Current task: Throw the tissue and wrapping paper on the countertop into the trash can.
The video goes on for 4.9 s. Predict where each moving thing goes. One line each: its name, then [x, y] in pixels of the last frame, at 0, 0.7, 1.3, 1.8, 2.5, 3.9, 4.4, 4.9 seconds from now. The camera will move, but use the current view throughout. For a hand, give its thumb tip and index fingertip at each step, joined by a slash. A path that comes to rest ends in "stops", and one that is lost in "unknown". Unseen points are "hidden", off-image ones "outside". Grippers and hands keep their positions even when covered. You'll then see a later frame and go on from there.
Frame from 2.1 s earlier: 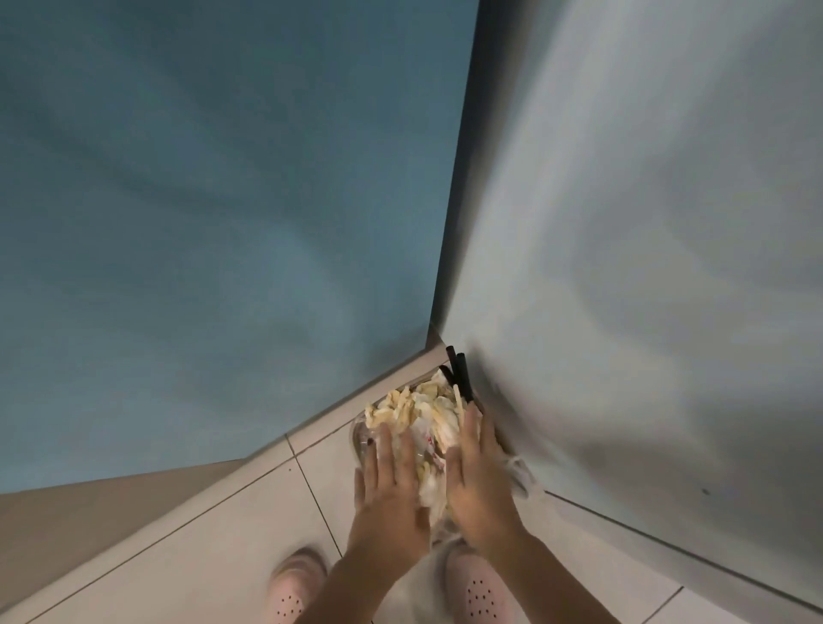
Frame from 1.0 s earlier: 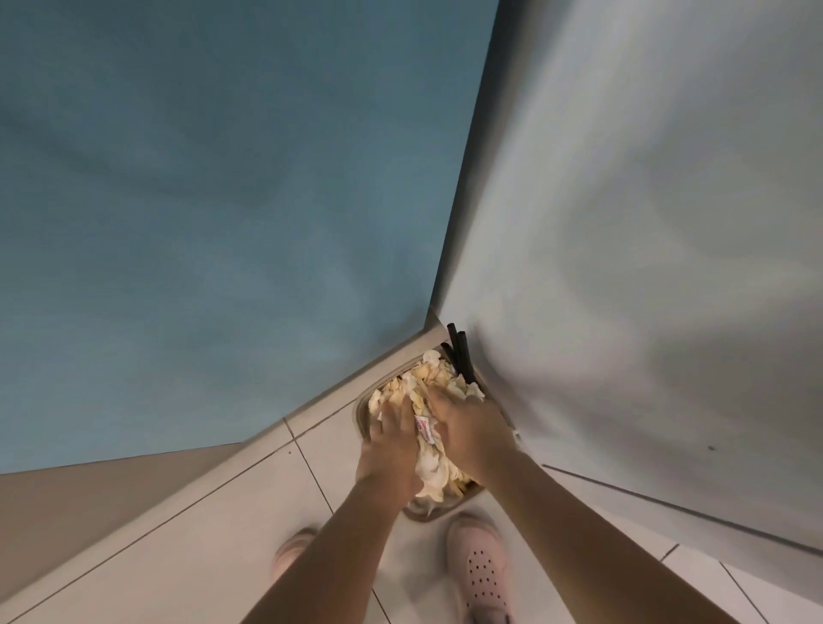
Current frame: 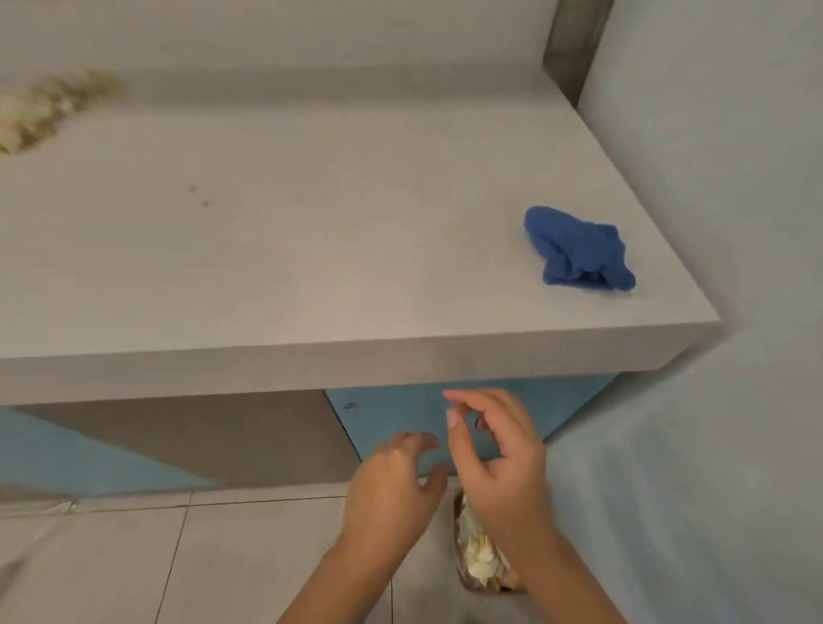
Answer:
crumpled yellowish tissue and wrapping paper: [21, 122] [21, 122] [22, 112] [20, 137] hidden [431, 477] [456, 508] [482, 501]
crumpled whitish tissue and wrapping paper: [75, 91] [75, 91] [75, 91] [65, 105] [90, 143] [564, 552] [546, 558] hidden
left hand: [445, 455]/[444, 431] outside [14, 88]/outside outside outside [451, 447]/[454, 487] [471, 481]/[470, 495] [496, 494]/[490, 497]
right hand: [454, 411]/[443, 396] [14, 156]/[34, 113] [16, 89]/[36, 63] outside/[29, 34] [3, 103]/[43, 121] [547, 516]/[562, 511] [539, 522]/[544, 521] [519, 494]/[518, 492]

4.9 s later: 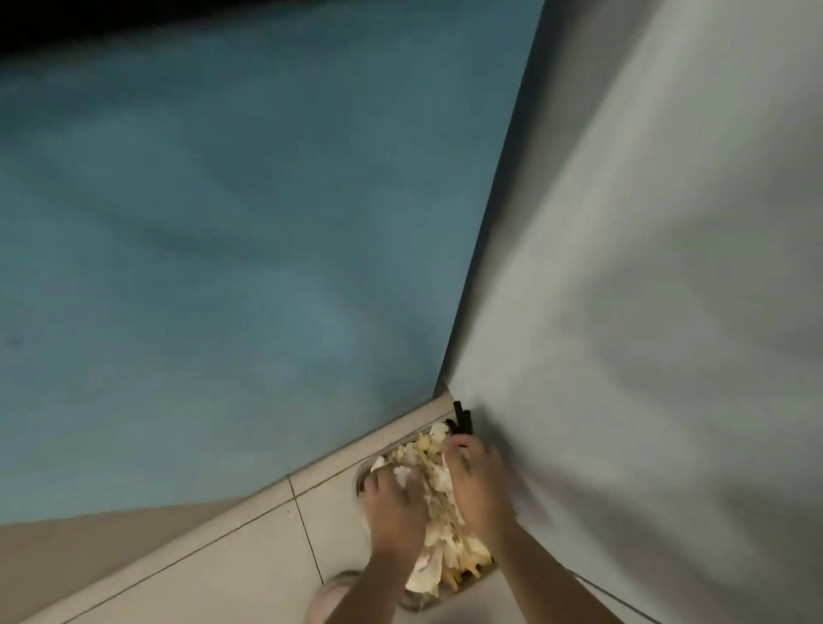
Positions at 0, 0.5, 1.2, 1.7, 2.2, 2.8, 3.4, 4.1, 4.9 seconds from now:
left hand: [410, 465]/[407, 469] [433, 519]/[401, 491] [428, 515]/[401, 476] [448, 540]/[409, 481] [398, 522]/[409, 480] [418, 556]/[410, 524] [402, 553]/[404, 531] unknown
right hand: [446, 446]/[447, 441] [447, 508]/[448, 468] [439, 498]/[440, 454] [451, 506]/[447, 474] [446, 512]/[435, 468] [439, 501]/[431, 455] [463, 507]/[441, 455] unknown

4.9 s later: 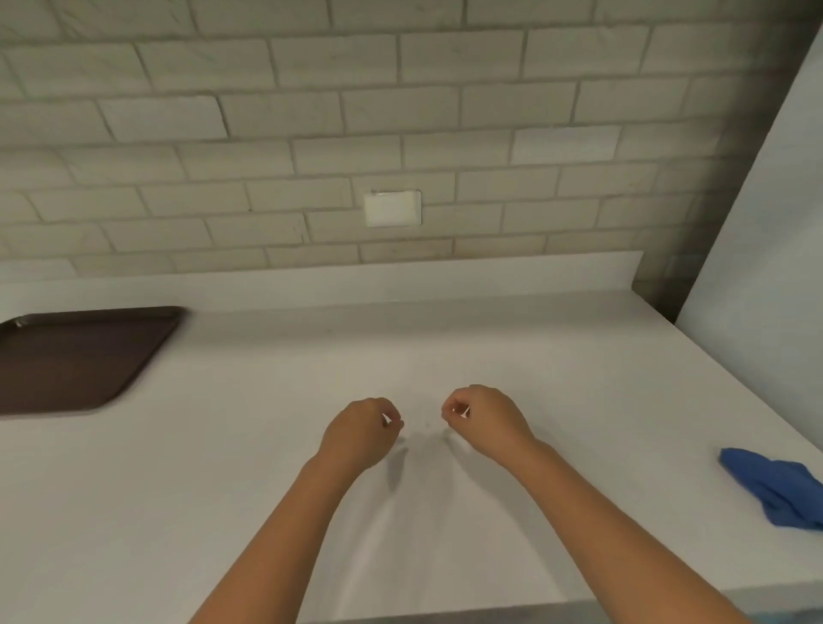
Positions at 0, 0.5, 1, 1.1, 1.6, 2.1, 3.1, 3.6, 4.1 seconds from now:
left hand: [397, 417]/[399, 417] [334, 387]/[340, 390] [344, 370]/[350, 371] [339, 361]/[344, 362] [323, 335]/[327, 321] [333, 348]/[338, 348] [706, 613]/[729, 610] outside outside
right hand: [447, 411]/[442, 410] [425, 431]/[408, 411] [449, 426]/[442, 429] [446, 388]/[437, 391] [449, 339]/[437, 328] [452, 366]/[444, 362] outside/[712, 588] outside outside

